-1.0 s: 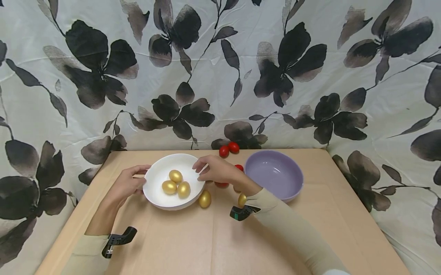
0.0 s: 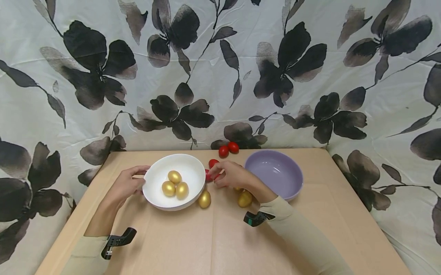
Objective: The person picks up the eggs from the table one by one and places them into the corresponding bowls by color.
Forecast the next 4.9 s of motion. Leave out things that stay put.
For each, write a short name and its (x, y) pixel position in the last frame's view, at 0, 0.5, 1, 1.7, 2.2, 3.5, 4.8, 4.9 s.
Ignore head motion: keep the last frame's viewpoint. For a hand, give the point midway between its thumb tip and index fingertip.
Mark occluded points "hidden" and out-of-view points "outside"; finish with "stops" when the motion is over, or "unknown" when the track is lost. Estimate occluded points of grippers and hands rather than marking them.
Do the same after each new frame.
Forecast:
golden egg: (205, 199) (205, 199) (205, 199) (204, 199) (206, 200) (209, 199) (213, 185) (213, 184)
right hand: (210, 181) (210, 188) (206, 195) (199, 199) (200, 201) (204, 200) (208, 186) (208, 185)

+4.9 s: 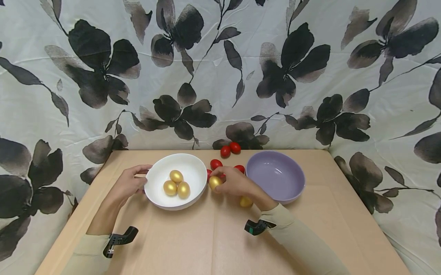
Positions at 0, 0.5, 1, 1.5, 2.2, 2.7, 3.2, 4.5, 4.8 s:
golden egg: (216, 183) (215, 178) (213, 175) (210, 172) (202, 171) (197, 173) (190, 175) (186, 178) (186, 179)
right hand: (210, 185) (211, 179) (208, 176) (205, 173) (197, 172) (192, 173) (186, 176) (183, 178) (184, 179)

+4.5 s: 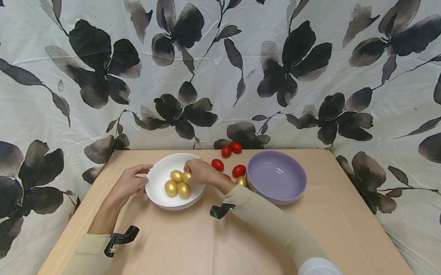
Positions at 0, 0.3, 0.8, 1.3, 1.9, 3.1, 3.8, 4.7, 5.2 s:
golden egg: (247, 198) (247, 198) (247, 198) (247, 198) (247, 198) (247, 198) (245, 200) (238, 204) (233, 205)
right hand: (184, 177) (185, 179) (186, 177) (196, 172) (210, 171) (233, 189) (235, 201) (230, 202) (228, 206)

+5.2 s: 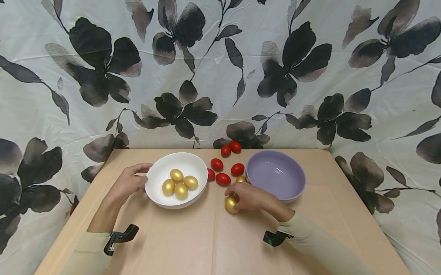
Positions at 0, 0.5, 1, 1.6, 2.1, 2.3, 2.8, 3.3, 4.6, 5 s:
golden egg: (232, 205) (229, 205) (228, 201) (224, 192) (218, 183) (215, 180) (207, 175) (200, 172) (188, 177) (187, 180)
right hand: (228, 205) (225, 207) (223, 203) (219, 193) (214, 184) (211, 181) (203, 176) (196, 173) (184, 178) (184, 181)

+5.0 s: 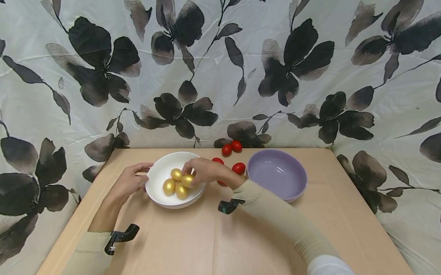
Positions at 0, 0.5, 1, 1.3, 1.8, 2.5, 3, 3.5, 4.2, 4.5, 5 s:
golden egg: (188, 181) (188, 184) (189, 186) (189, 191) stops
golden egg: (241, 184) (241, 184) (241, 184) (241, 184) (241, 184) (241, 184) (241, 184) (240, 186) (240, 189) (238, 190) (229, 186)
right hand: (184, 182) (185, 186) (186, 188) (187, 184) (200, 177) (226, 181) (234, 185) (239, 183) (240, 189) (237, 190) (229, 187)

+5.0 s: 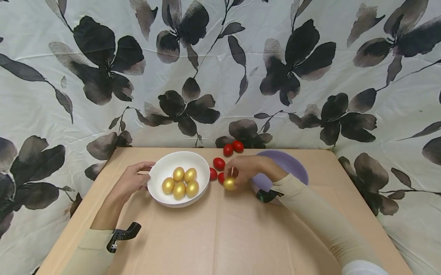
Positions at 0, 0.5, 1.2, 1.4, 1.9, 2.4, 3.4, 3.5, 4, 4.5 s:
golden egg: (231, 183) (223, 175) (214, 171) (211, 171) (205, 171) (199, 174) (198, 173) (198, 173) (199, 174) (199, 178)
right hand: (230, 185) (221, 176) (211, 173) (208, 172) (202, 173) (196, 175) (195, 175) (194, 175) (194, 176) (194, 171)

